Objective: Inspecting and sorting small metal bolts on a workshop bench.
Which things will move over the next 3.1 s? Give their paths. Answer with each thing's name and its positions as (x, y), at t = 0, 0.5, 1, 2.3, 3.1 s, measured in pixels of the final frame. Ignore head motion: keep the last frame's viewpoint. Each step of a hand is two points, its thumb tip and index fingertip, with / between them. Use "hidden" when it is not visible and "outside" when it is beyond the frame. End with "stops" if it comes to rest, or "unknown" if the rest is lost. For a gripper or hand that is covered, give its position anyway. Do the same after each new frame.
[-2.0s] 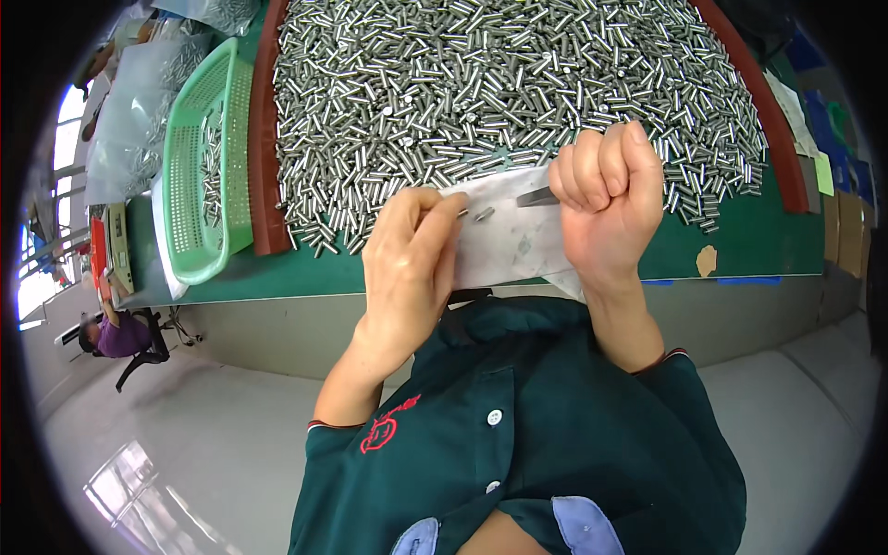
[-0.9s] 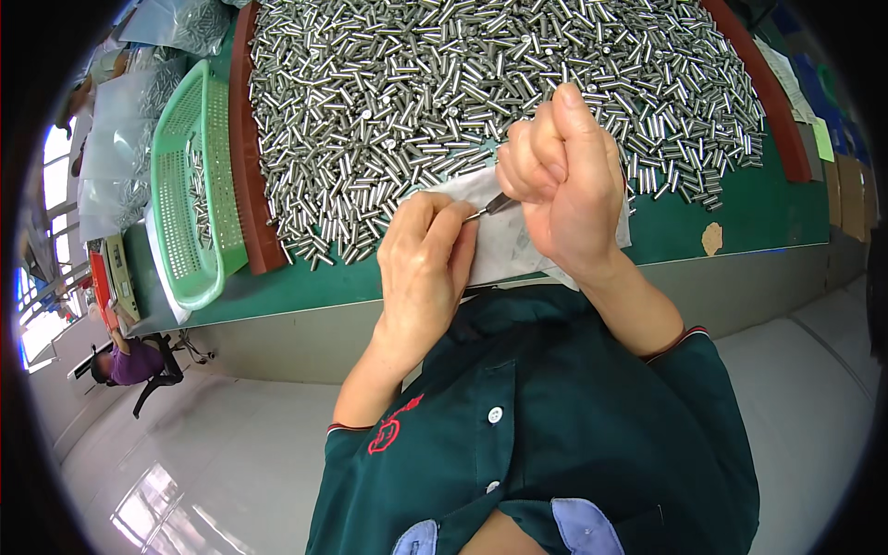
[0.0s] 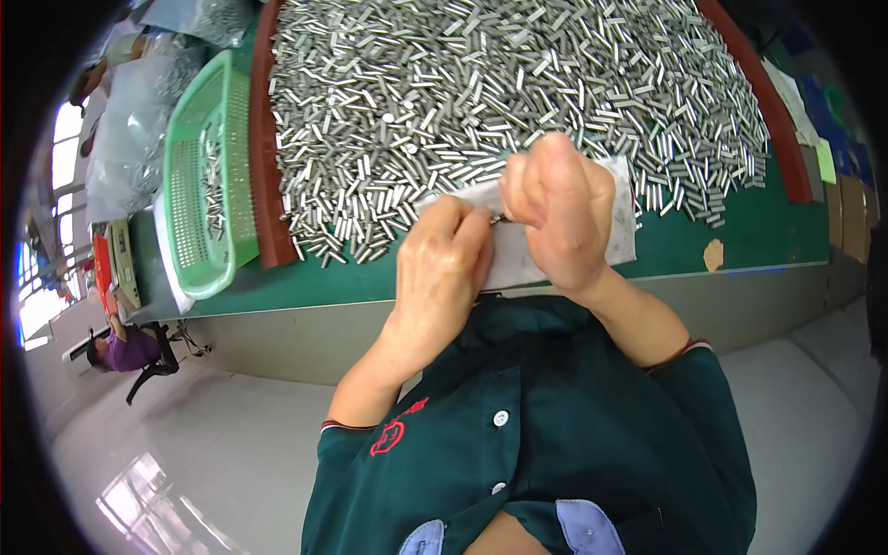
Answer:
small steel bolt: (494, 219) (455, 220) (161, 219) hidden hidden
left hand: (477, 235)/(482, 222) (440, 222)/(471, 212) (167, 222)/(174, 205) (332, 209)/(324, 206) (370, 186)/(370, 176)
right hand: (556, 138)/(550, 207) (567, 134)/(569, 202) (567, 127)/(570, 196) (585, 122)/(579, 189) unknown

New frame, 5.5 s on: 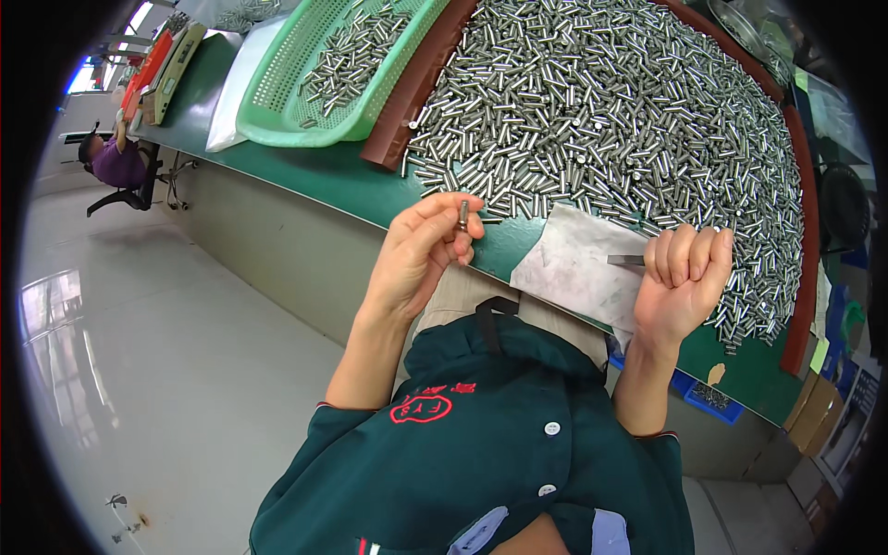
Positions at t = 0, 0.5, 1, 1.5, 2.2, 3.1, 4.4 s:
flat metal scraper blade: (626, 261) (627, 262) (628, 262) (625, 255) (640, 252) (657, 254) (629, 261)
left hand: (449, 207)/(471, 208) (492, 232)/(479, 220) (481, 207)/(485, 214) (455, 210)/(453, 213) (298, 247)/(316, 239) (189, 419)/(232, 437) (466, 204)/(472, 214)

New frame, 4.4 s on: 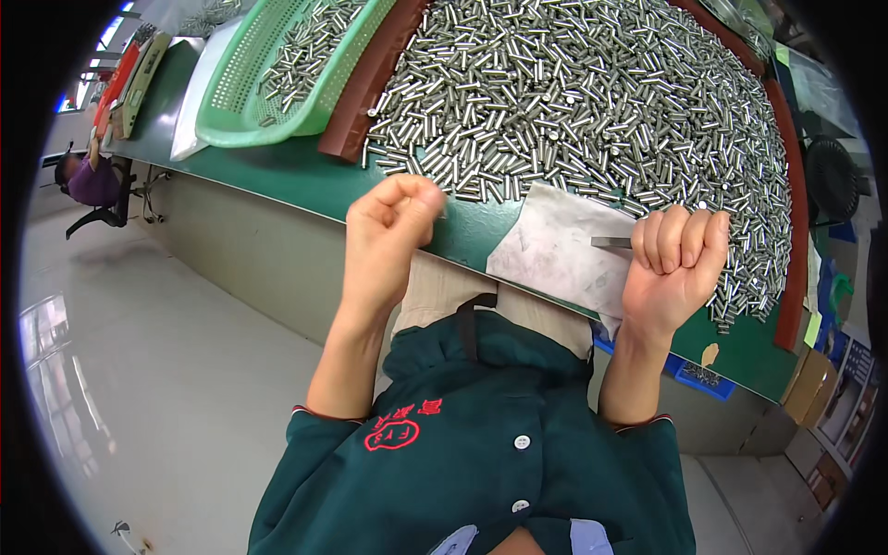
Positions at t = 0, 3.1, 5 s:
left hand: (429, 192)/(436, 203) (392, 179)/(409, 181) (411, 193)/(431, 188)

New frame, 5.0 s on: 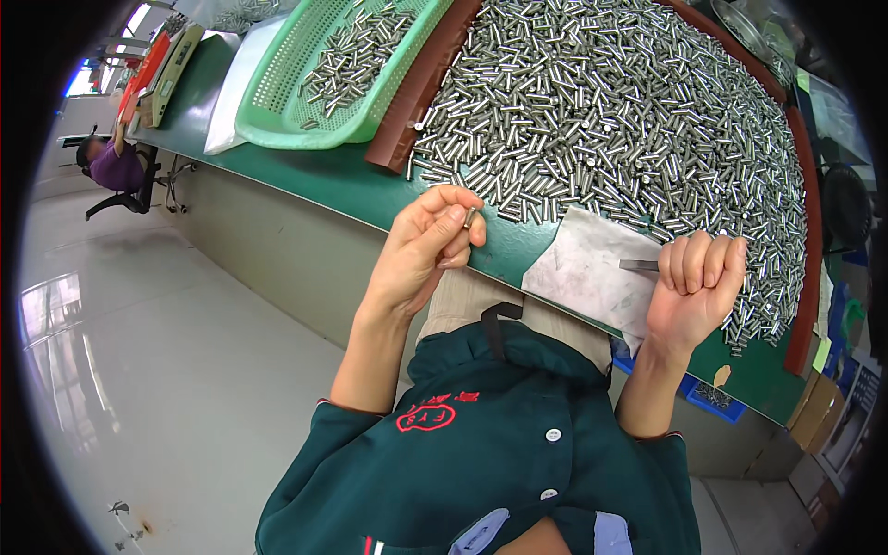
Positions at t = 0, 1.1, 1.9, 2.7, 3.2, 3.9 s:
small steel bolt: (469, 218) (587, 259) hidden (605, 266) (610, 258) (583, 226)
left hand: (458, 209)/(475, 205) (575, 269)/(581, 256) unknown

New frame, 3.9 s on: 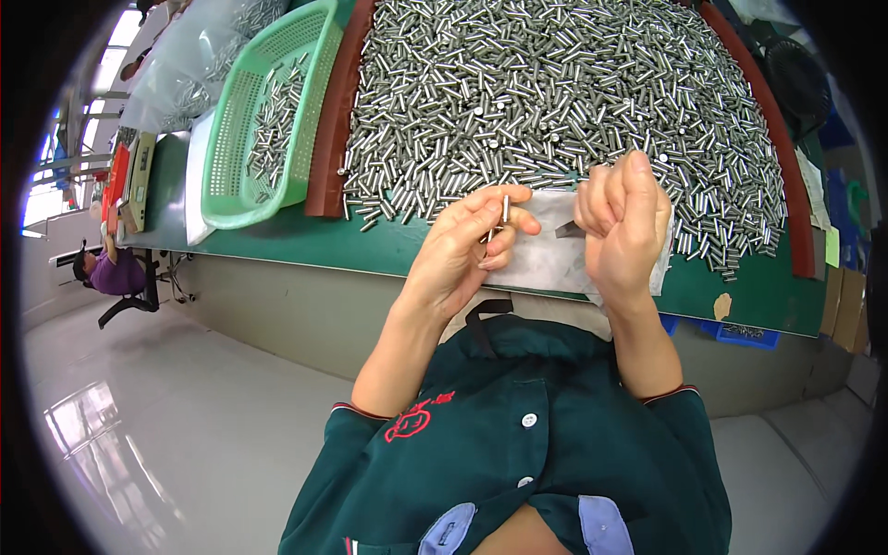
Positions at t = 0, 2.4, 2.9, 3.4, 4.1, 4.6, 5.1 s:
flat metal scraper blade: (570, 230) (568, 231) (569, 232) (568, 230) (568, 232) (587, 233) (589, 233)
small steel bolt: hidden (349, 212) (350, 213) (351, 231) (513, 245) (557, 236) hidden
left hand: (492, 195)/(521, 194) (313, 262)/(302, 255) (357, 230)/(347, 229) (349, 239)/(344, 235) (497, 252)/(496, 241) (541, 243)/(543, 238) unknown
right hand: (638, 156)/(619, 214) (659, 161)/(642, 215) (660, 163)/(643, 217) (657, 161)/(640, 215) (654, 161)/(635, 214) (670, 170)/(650, 227) (668, 169)/(647, 223)

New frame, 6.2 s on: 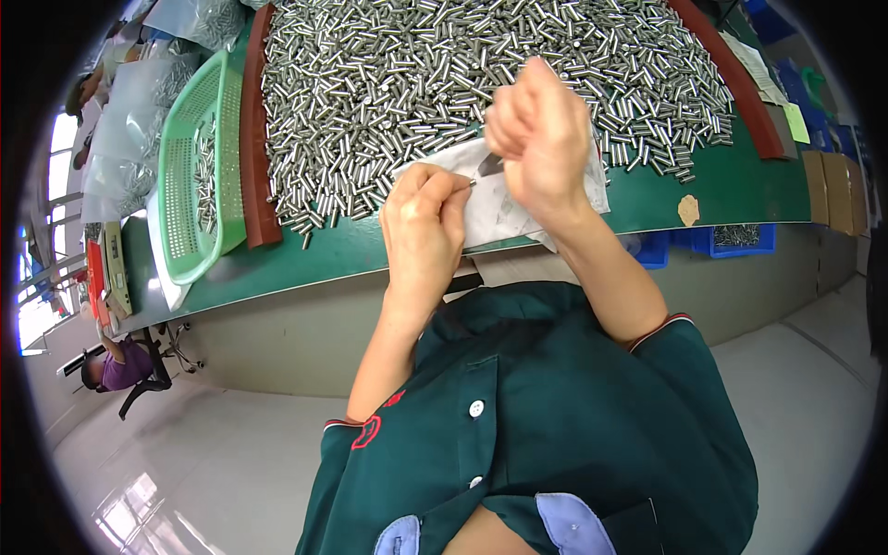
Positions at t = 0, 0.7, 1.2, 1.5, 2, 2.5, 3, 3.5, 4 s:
small steel bolt: (470, 183) (453, 182) (438, 172) (438, 166) (428, 170) hidden hidden hidden hidden
small steel bolt: (305, 240) (305, 240) (305, 240) (305, 240) (305, 240) (305, 240) (309, 238) (316, 229) (332, 220)
left hand: (457, 192)/(456, 191) (444, 189)/(445, 183) (425, 174)/(442, 162) (429, 175)/(442, 159) (417, 170)/(443, 158) (365, 170)/(391, 198) (316, 235)/(302, 246) (302, 241)/(305, 235) (336, 230)/(327, 226)
right hand: (532, 59)/(534, 123) (531, 71)/(535, 137) (533, 74)/(539, 139) (533, 72)/(541, 142) (534, 73)/(543, 137) (550, 68)/(552, 131) unknown

